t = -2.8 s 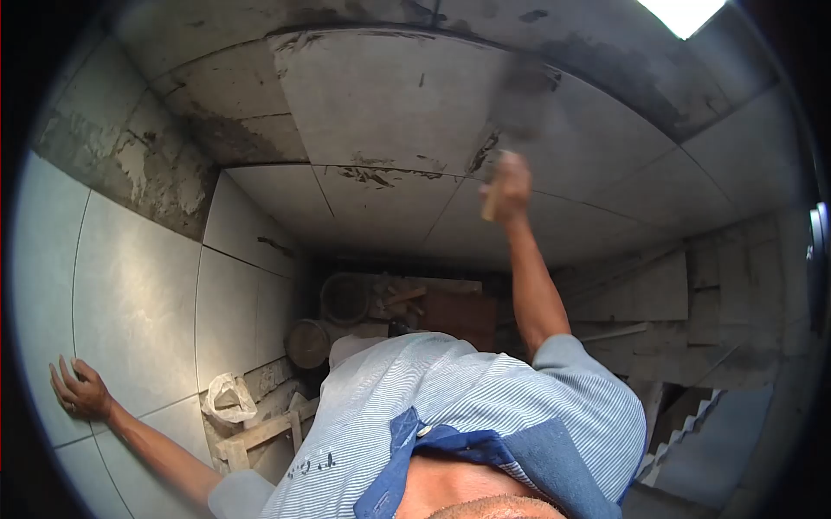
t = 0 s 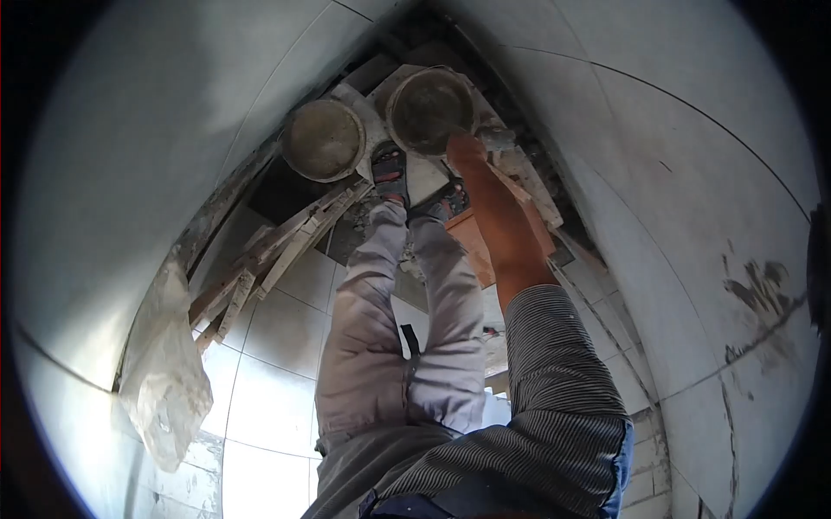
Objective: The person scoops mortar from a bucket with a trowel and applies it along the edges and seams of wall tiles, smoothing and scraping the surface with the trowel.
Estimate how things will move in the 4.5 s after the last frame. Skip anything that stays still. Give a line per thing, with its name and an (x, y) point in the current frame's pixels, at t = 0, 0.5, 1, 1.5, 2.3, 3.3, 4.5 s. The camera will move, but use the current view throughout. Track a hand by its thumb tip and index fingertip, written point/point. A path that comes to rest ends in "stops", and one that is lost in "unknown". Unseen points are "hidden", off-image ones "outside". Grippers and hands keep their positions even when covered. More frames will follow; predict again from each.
pointed metal trowel with wooden handle: hidden hidden (474, 174) (573, 373) hidden hidden hidden

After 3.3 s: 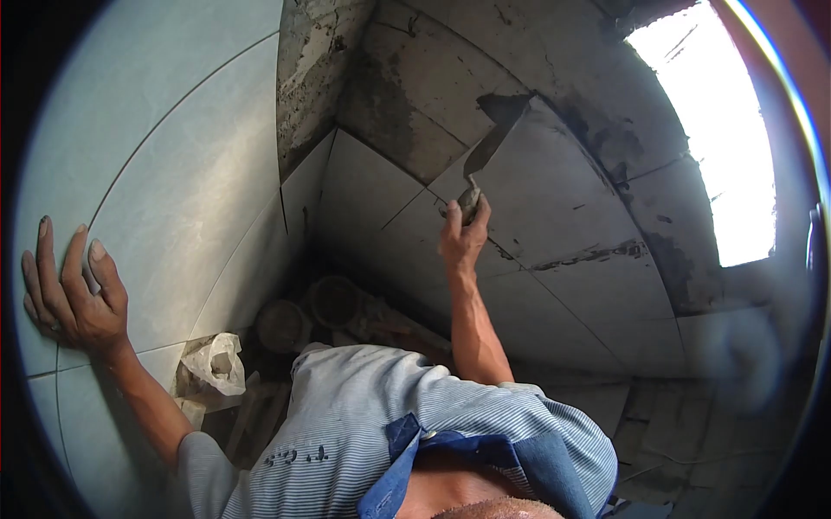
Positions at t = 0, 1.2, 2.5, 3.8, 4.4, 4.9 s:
pointed metal trowel with wooden handle: (479, 157) (469, 151) (482, 197) (478, 136) (479, 132) (437, 169)
left hand: (85, 243)/(77, 226) (84, 251)/(76, 238) (80, 258)/(74, 248) (81, 255)/(76, 244) stops
right hand: (457, 204)/(481, 194) (440, 192)/(462, 186) (467, 234)/(484, 221) (451, 164)/(463, 167) (446, 155)/(463, 160) (423, 203)/(437, 202)

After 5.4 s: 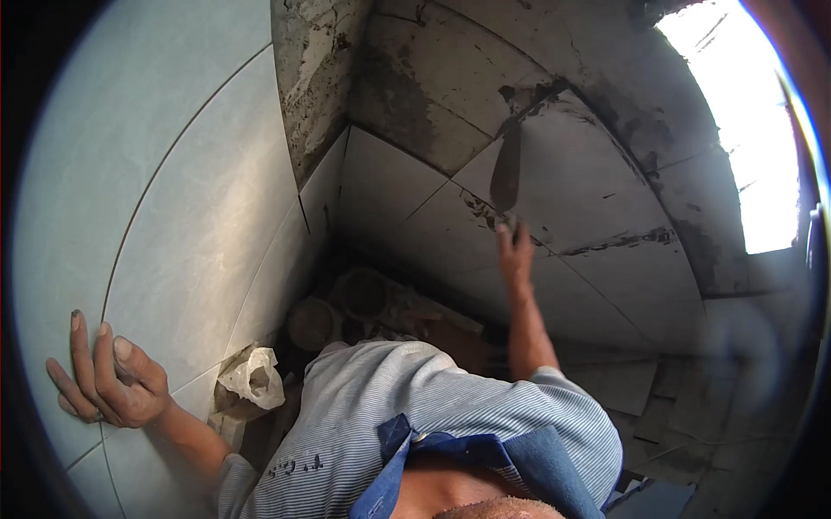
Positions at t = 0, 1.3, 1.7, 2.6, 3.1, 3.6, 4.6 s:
pointed metal trowel with wooden handle: (504, 192) (460, 171) (476, 172) (518, 188) (514, 211) (490, 194) (486, 190)
right hand: (500, 226)/(508, 220) (440, 201)/(450, 206) (477, 206)/(487, 198) (521, 232)/(535, 223) (500, 254)/(518, 247) (507, 249)/(517, 228) (489, 235)/(499, 218)

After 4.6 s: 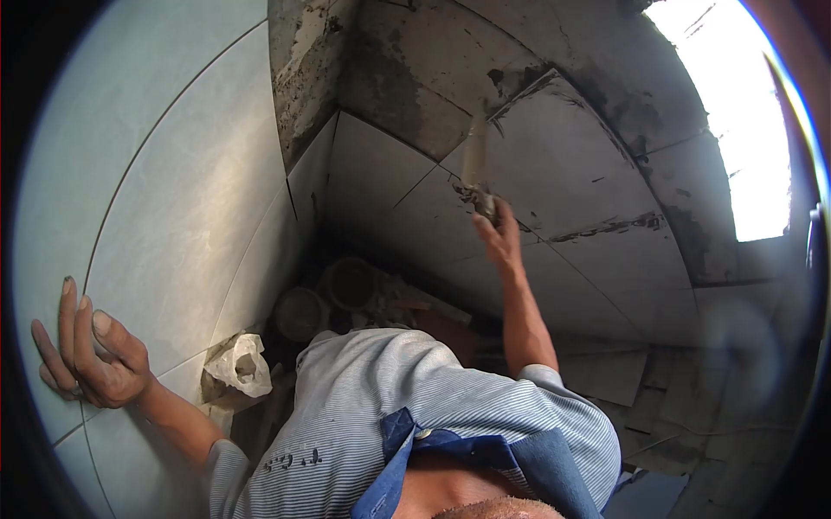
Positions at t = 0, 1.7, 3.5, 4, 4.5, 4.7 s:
pointed metal trowel with wooden handle: (474, 171) hidden hidden hidden hidden (447, 230)

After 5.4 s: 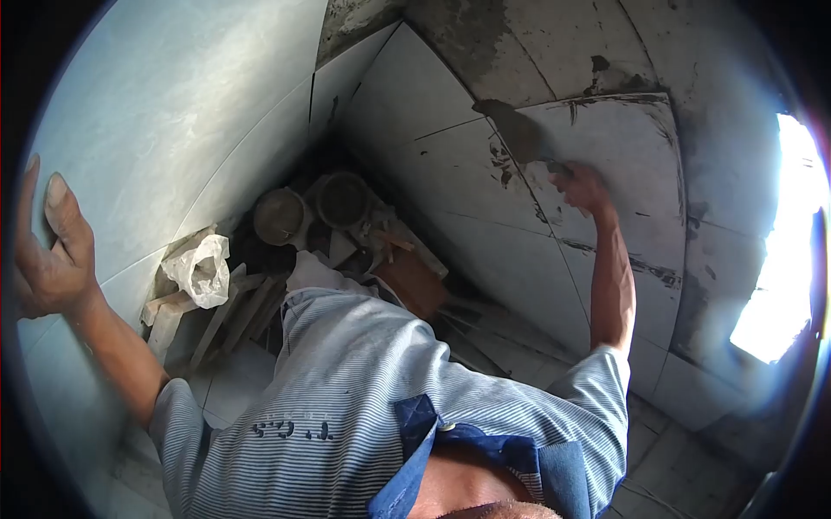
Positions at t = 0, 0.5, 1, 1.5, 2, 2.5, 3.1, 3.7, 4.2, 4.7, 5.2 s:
pointed metal trowel with wooden handle: (526, 145) (544, 155) (488, 149) (522, 155) (561, 175) (467, 150) (463, 147) (467, 150) (508, 146) (487, 174) (471, 156)
right hand: (550, 175)/(558, 177) (564, 199)/(576, 185) (514, 179)/(522, 165) (544, 173)/(554, 159) (558, 223)/(576, 220) (465, 173)/(465, 173) (458, 164)/(452, 169) (459, 184)/(468, 177) (501, 192)/(509, 180) (490, 209)/(500, 200) (475, 184)/(474, 185)

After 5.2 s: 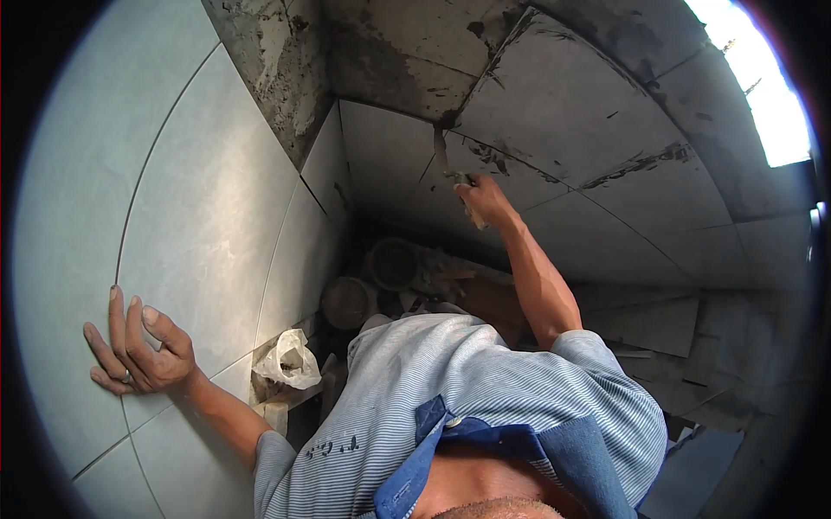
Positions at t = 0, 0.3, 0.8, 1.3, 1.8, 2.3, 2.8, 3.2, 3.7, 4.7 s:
pointed metal trowel with wooden handle: (445, 166) (450, 163) (449, 150) (484, 150) (447, 161) (458, 142) (448, 186) (450, 171) (443, 161) (431, 136)
right hand: (460, 185)/(464, 187) (455, 185)/(462, 182) (449, 185)/(461, 174) (485, 188)/(490, 177) (451, 189)/(455, 186) (460, 177)/(473, 167) (465, 218)/(472, 198) (460, 203)/(470, 187) (453, 197)/(461, 181) (416, 156)/(423, 153)

